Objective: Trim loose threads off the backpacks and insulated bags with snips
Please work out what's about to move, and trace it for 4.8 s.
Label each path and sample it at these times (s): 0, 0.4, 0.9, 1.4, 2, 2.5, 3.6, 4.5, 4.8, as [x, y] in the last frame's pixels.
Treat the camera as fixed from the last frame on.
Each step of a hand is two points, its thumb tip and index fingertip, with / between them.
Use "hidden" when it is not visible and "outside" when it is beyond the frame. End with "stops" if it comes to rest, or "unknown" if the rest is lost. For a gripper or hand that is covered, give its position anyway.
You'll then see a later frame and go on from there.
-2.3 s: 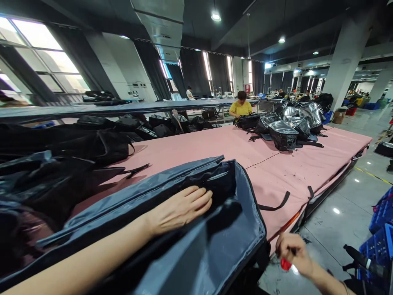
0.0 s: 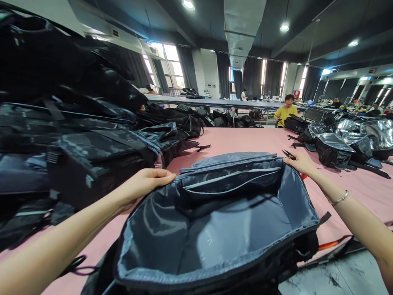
camouflage backpack with grey lining: [215, 225] [215, 220] [223, 215] [225, 216] [225, 218] [224, 219] [224, 215] [227, 212] [220, 213]
black thread snips with red ribbon: [290, 156] [288, 157] [255, 160] [249, 161] [245, 162] [240, 164] hidden [266, 173] [250, 177]
left hand: [180, 178]/[175, 185] [224, 170]/[224, 170] [233, 166]/[226, 171] [233, 168]/[229, 171] [234, 171]/[231, 173] [233, 172]/[231, 176] [237, 168]/[234, 171] [231, 168]/[231, 167] [231, 179]/[234, 182]
right hand: [284, 159]/[286, 162] [285, 159]/[286, 164] [255, 160]/[252, 162] [245, 161]/[243, 158] [245, 164]/[242, 163] [239, 166]/[238, 164] [255, 159]/[255, 158] [263, 176]/[262, 171] [248, 182]/[249, 176]

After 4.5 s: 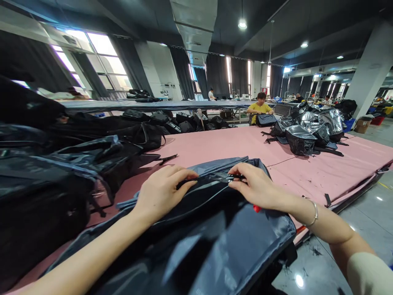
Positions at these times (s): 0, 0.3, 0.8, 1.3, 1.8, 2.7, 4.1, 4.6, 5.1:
camouflage backpack with grey lining: [193, 234] [185, 237] [186, 238] [186, 238] [188, 237] [190, 239] stops
black thread snips with red ribbon: [235, 178] [219, 186] [218, 190] [219, 191] [224, 189] [221, 195] [225, 189] [236, 188] [242, 204]
left hand: [194, 181]/[195, 180] [196, 194]/[200, 196] [196, 196]/[202, 199] [197, 197]/[201, 200] [200, 193]/[201, 189] [195, 189]/[196, 190] [196, 191]/[197, 186] [196, 199]/[208, 198] [193, 181]/[189, 185]
right hand: [231, 182]/[229, 177] [217, 192]/[218, 185] [216, 196]/[217, 189] [216, 197]/[215, 191] [219, 193]/[222, 192] [212, 199]/[216, 194] [224, 195]/[224, 188] [235, 191]/[235, 185] [233, 220]/[233, 203]

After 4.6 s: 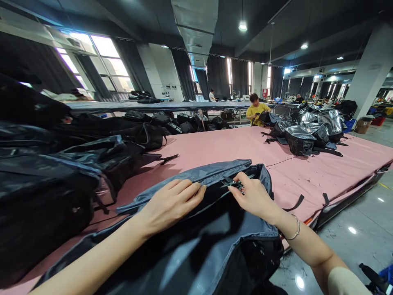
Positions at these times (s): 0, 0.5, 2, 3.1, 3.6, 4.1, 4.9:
camouflage backpack with grey lining: [190, 234] [188, 234] [181, 243] [213, 205] [212, 208] stops
black thread snips with red ribbon: [233, 184] [239, 199] outside [252, 213] [253, 216] [244, 235] [246, 232]
left hand: [195, 194]/[207, 193] [193, 178]/[190, 182] [176, 162]/[170, 154] [221, 236]/[215, 218] [224, 228]/[222, 233] [225, 232]/[222, 241] [226, 232]/[223, 238]
right hand: [232, 187]/[233, 182] [230, 213]/[231, 199] [291, 287]/[289, 292] [243, 212]/[243, 221] [243, 217]/[243, 226] [241, 241]/[244, 237] [243, 236]/[247, 234]

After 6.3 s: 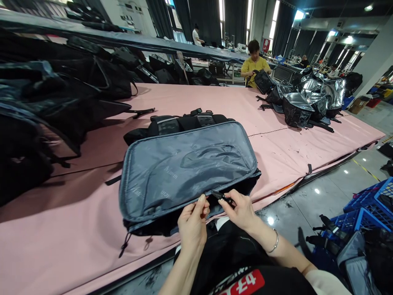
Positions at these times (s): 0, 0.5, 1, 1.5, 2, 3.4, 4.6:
camouflage backpack with grey lining: [189, 172] [176, 171] [172, 174] [171, 175] [170, 174] [170, 175] [171, 171]
black thread snips with red ribbon: [225, 199] [228, 196] [218, 194] [209, 198] [217, 192] [206, 194] [243, 182]
left hand: [207, 197]/[204, 203] [184, 198]/[180, 208] [200, 196]/[198, 201] [200, 199]/[195, 205] [198, 199]/[196, 204] [198, 198]/[197, 202] [162, 210]/[166, 206]
right hand: [222, 201]/[224, 201] [226, 200]/[227, 199] [217, 194]/[214, 191] [204, 199]/[201, 204] [222, 191]/[222, 193] [210, 193]/[213, 193] [237, 183]/[238, 179]

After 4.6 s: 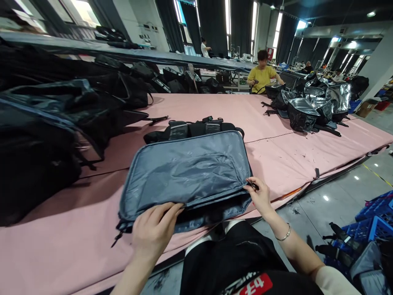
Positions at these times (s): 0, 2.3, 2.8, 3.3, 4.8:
camouflage backpack with grey lining: [185, 174] [200, 174] stops
black thread snips with red ribbon: [252, 184] [278, 188] [263, 199] hidden hidden
left hand: [178, 210]/[182, 206] [194, 203]/[194, 204] unknown
right hand: [246, 185]/[246, 182] [271, 182]/[266, 187] [257, 200]/[259, 200] unknown

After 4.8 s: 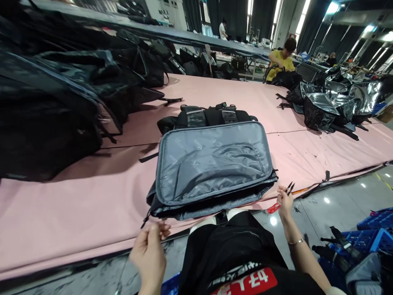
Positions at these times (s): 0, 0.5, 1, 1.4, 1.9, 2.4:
camouflage backpack with grey lining: [214, 161] [215, 164] [219, 185] [219, 186] [225, 188] [225, 185]
black thread snips with red ribbon: hidden [276, 171] [283, 174] [276, 164] [288, 176] hidden
left hand: [158, 223]/[162, 225] [169, 205]/[167, 206] unknown

